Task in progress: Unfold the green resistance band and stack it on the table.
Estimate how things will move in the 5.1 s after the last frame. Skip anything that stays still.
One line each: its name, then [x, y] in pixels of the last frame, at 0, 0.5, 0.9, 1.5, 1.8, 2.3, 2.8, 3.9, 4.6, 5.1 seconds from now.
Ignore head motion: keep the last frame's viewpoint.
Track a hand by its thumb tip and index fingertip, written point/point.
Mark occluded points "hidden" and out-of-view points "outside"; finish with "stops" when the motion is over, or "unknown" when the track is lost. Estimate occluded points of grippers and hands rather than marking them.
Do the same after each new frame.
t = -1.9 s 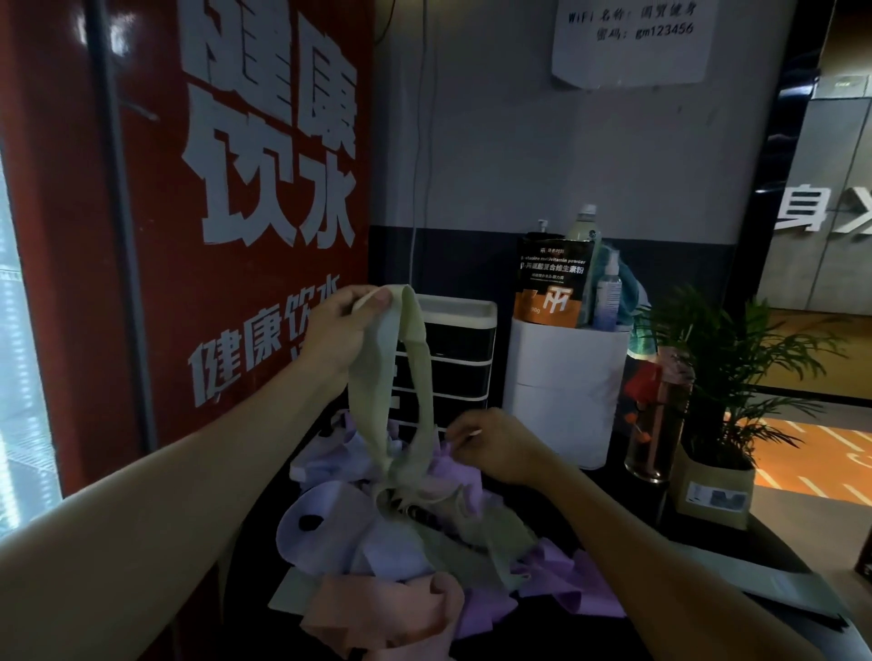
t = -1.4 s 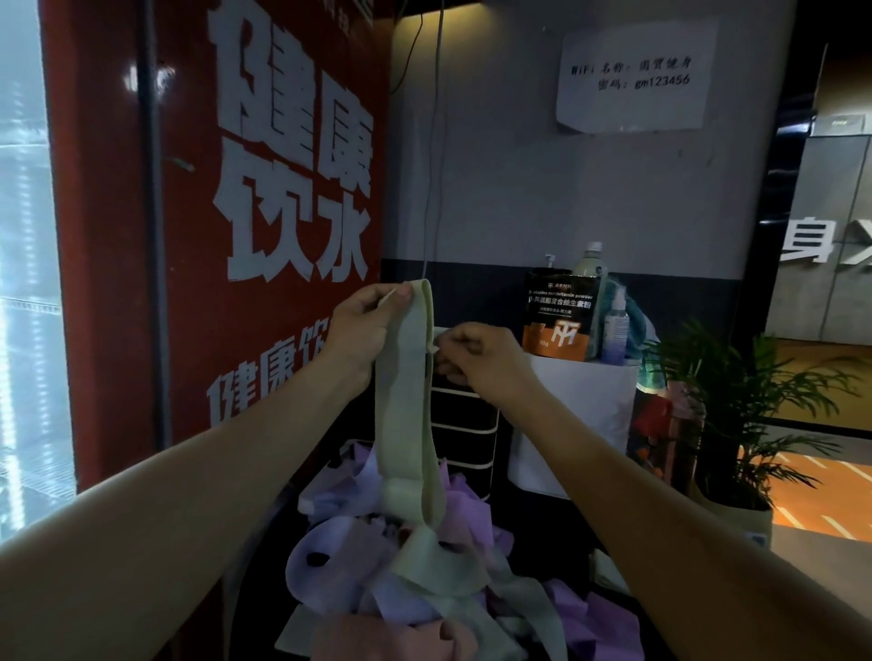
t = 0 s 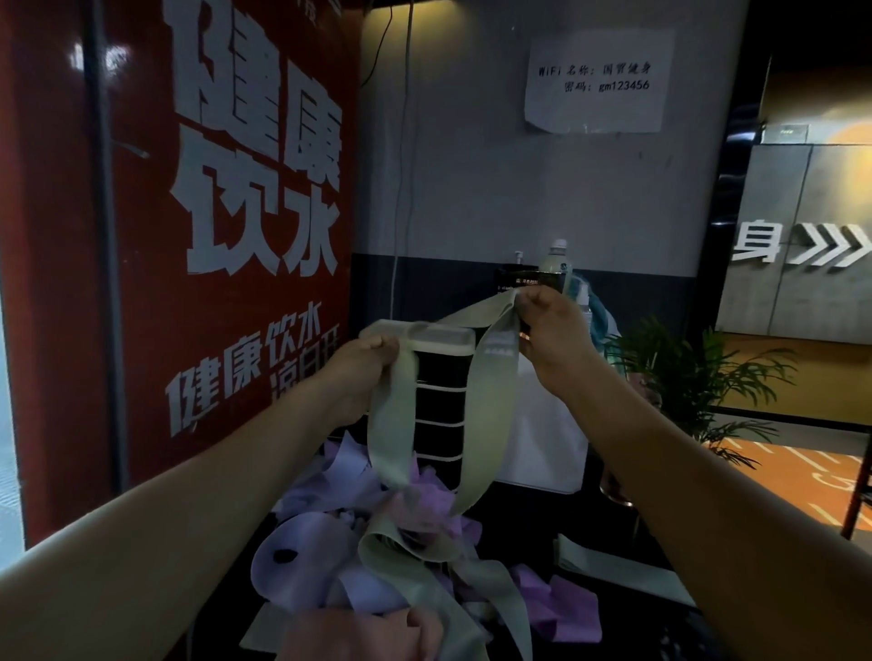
green resistance band: [488, 395] [454, 403] [496, 463] [519, 483] [594, 433] [674, 506] [699, 547] [690, 575] [692, 573] [698, 580]
left hand: [398, 341]/[414, 350] [459, 325]/[457, 324] [479, 331]/[478, 329] [521, 352]/[528, 354] [564, 436]/[565, 443] [597, 478]/[587, 496] [575, 543]/[567, 536] [556, 538]/[552, 533] [569, 575]/[562, 535] [546, 543]/[547, 525]
right hand: [518, 300]/[502, 304] [490, 297]/[477, 298] [476, 339]/[483, 325] [529, 327]/[528, 328] [638, 326]/[630, 329] [736, 497]/[726, 489] [794, 566]/[799, 557] [807, 618]/[797, 621] [700, 599]/[696, 581] [631, 579]/[630, 556]

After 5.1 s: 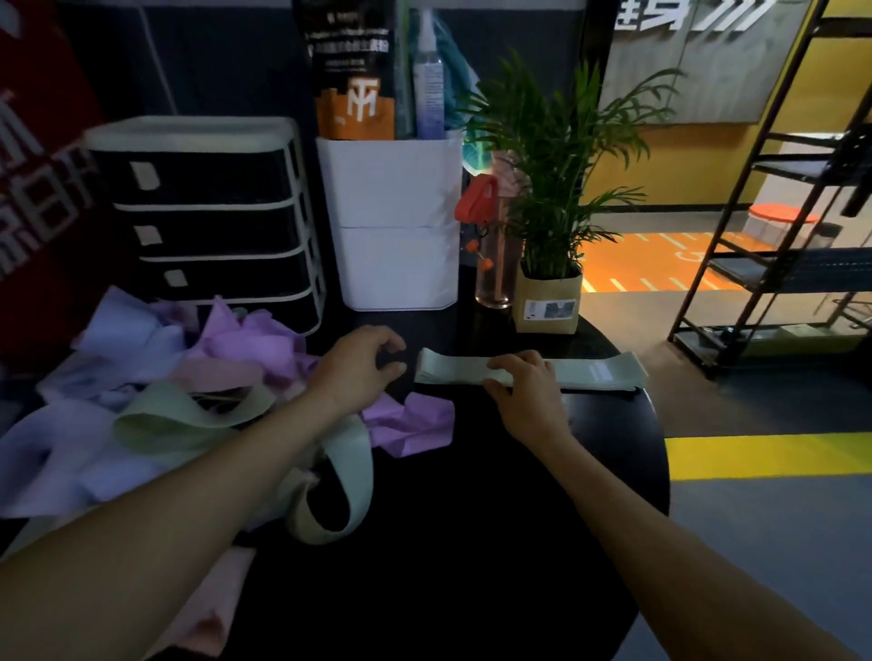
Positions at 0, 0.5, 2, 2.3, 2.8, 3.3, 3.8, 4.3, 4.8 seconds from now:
green resistance band: [531, 371] [425, 417] [425, 417] [425, 417] [425, 417] [425, 417] [425, 417] [425, 417] hidden
green resistance band: [334, 457] [303, 450] [185, 429] [248, 348] [301, 334] [356, 360] [469, 360] [528, 353] [532, 368]
left hand: [398, 364]/[400, 346] [291, 430]/[293, 416] [236, 231]/[212, 211] [232, 154]/[217, 124] [279, 177]/[275, 141] [296, 267]/[282, 252] [358, 316]/[351, 308] [421, 335]/[422, 337] [427, 346]/[425, 354]
right hand: [487, 378]/[490, 357] [309, 464]/[341, 429] [263, 224]/[232, 199] [286, 202]/[310, 179] [337, 328]/[349, 320] [441, 426]/[447, 418] [575, 391]/[565, 382] [637, 344]/[639, 340] [636, 359]/[634, 350]

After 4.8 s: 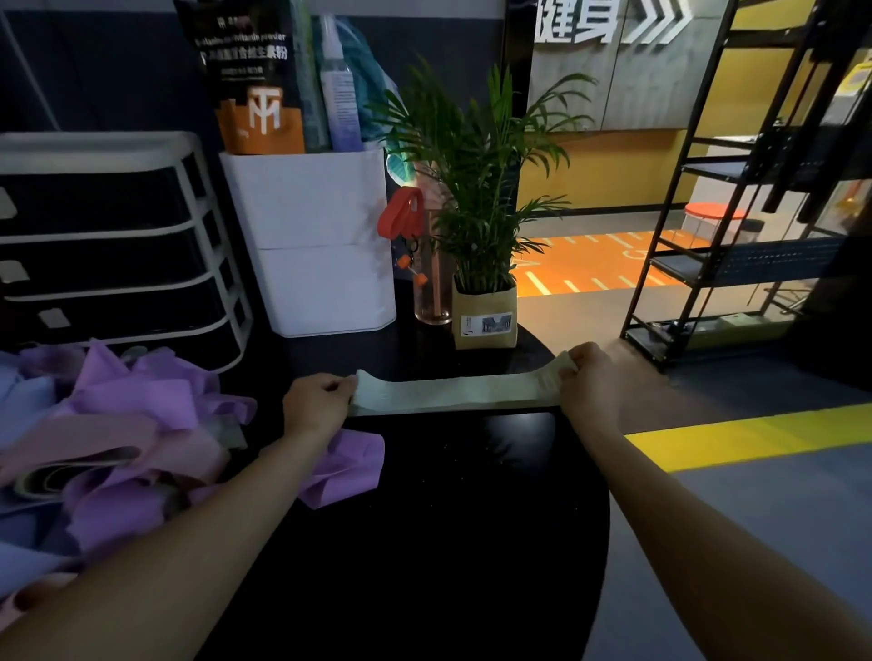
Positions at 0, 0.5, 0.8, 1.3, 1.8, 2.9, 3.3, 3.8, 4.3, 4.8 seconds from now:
green resistance band: [461, 393] [463, 394] [457, 394] [451, 396] [445, 401] [464, 425] stops
green resistance band: hidden hidden hidden [215, 514] hidden [201, 477] [176, 396] [189, 382] [278, 351] [365, 394]
left hand: [352, 375]/[352, 383] [351, 386]/[350, 388] [355, 380]/[347, 382] [349, 398]/[349, 381] [345, 375]/[348, 366] [60, 521]/[103, 488] [51, 473]/[80, 468] [83, 412]/[113, 411] [249, 402]/[250, 370] [325, 407]/[326, 419]
right hand: [572, 370]/[570, 362] [468, 398]/[465, 377] [459, 406]/[453, 392] [461, 407]/[451, 393] [455, 407]/[451, 391] [157, 490]/[150, 502] [110, 377]/[92, 397] [141, 289]/[123, 303] [217, 244]/[193, 247] [454, 264]/[422, 263]

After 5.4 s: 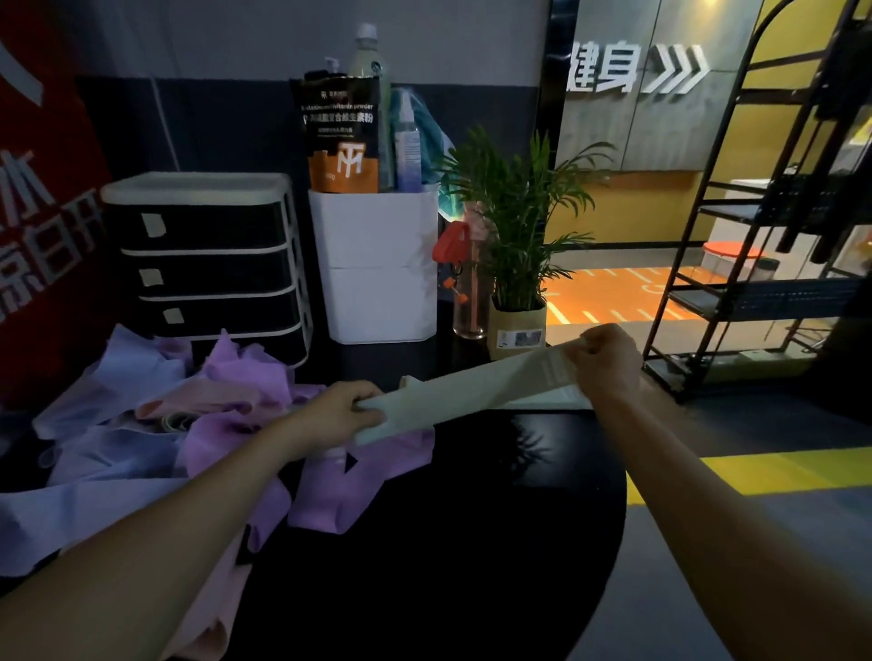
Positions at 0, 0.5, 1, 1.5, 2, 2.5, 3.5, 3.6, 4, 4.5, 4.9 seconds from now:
green resistance band: [463, 393] [500, 372] [507, 381] [507, 381] [509, 383] [506, 384] [466, 393] stops
pink resistance band: [204, 399] [204, 399] [204, 399] [204, 399] [204, 399] [204, 399] [204, 399] [211, 403] [241, 419] [230, 419] [228, 349]
left hand: [384, 418]/[386, 415] [416, 363]/[402, 359] [418, 376]/[408, 374] [416, 394]/[410, 372] [415, 401]/[409, 370] [409, 399]/[408, 383] [279, 374]/[282, 356] [243, 380]/[247, 357] [197, 439]/[207, 414] [181, 439]/[196, 408] [179, 386]/[177, 370]
right hand: [581, 344]/[582, 338] [596, 355]/[594, 355] [593, 376]/[589, 373] [541, 395]/[544, 380] [515, 404]/[513, 393] [517, 403]/[512, 389] [352, 389]/[347, 365] [328, 391]/[321, 369] [305, 418]/[302, 413] [302, 417]/[299, 426] [253, 284]/[253, 295]

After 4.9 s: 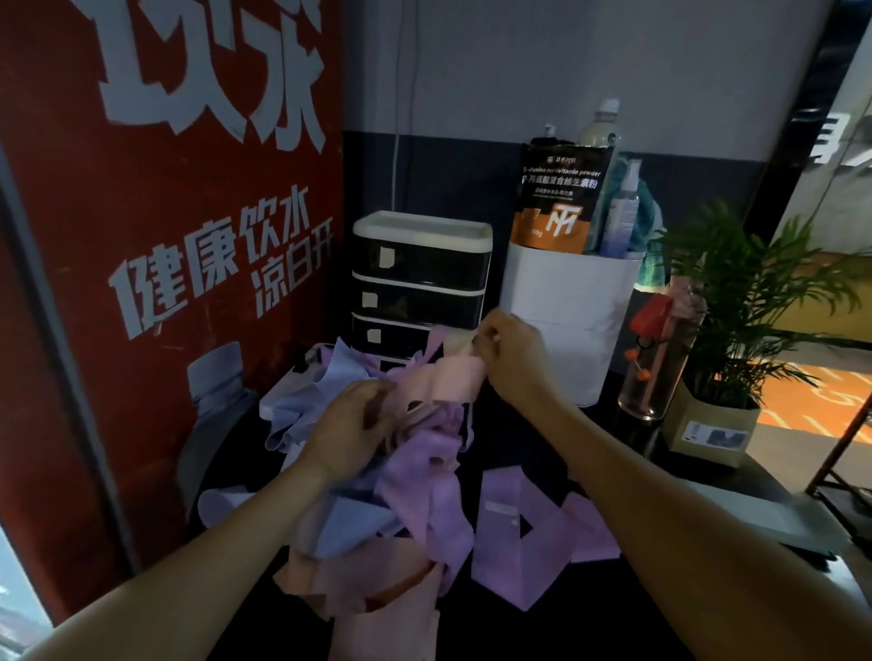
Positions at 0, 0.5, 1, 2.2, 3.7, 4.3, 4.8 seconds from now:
green resistance band: [459, 343] [442, 365] [467, 321] [625, 361] [670, 494] [674, 497] [682, 498]
pink resistance band: [436, 384] [414, 455] stops
left hand: [402, 412]/[395, 394] [428, 297]/[416, 292] [450, 254]/[457, 269] [668, 236]/[672, 219] [581, 455]/[575, 444] [596, 479]/[576, 441] [581, 480]/[580, 442]
right hand: [484, 332]/[480, 343] [458, 253]/[451, 269] [505, 189]/[492, 192] [632, 374]/[626, 350] [834, 517]/[831, 505] [758, 499]/[758, 476] [648, 497]/[648, 447]

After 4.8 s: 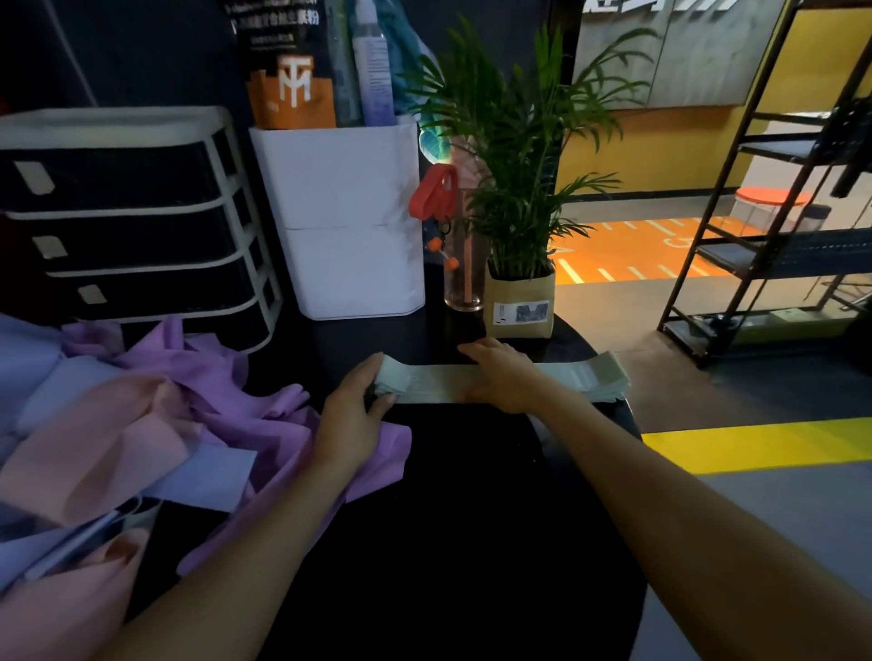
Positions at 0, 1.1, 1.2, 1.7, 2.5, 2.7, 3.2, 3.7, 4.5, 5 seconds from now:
green resistance band: [497, 382] [496, 382] [495, 383] [481, 397] stops
green resistance band: hidden hidden hidden hidden hidden hidden hidden hidden [107, 481] [4, 375]
pink resistance band: [98, 447] [98, 447] [98, 447] [98, 447] [43, 484] [62, 470] outside outside outside outside
lavender-blue resistance band: [191, 477] [191, 477] [191, 477] [191, 477] outside outside outside outside outside outside
left hand: [385, 397]/[380, 355] [371, 397]/[377, 356] [369, 400]/[378, 358] [252, 362]/[264, 336] [3, 508]/outside outside [89, 552]/[114, 470] outside [35, 434]/[34, 444] outside
right hand: [453, 395]/[456, 341] [447, 404]/[444, 355] [445, 401]/[443, 350] [342, 389]/[346, 345] [103, 475]/[92, 432] [124, 429]/[135, 422] [177, 474]/[173, 460] [147, 450]/[136, 417] [121, 456]/[121, 462] [13, 311]/[1, 318]

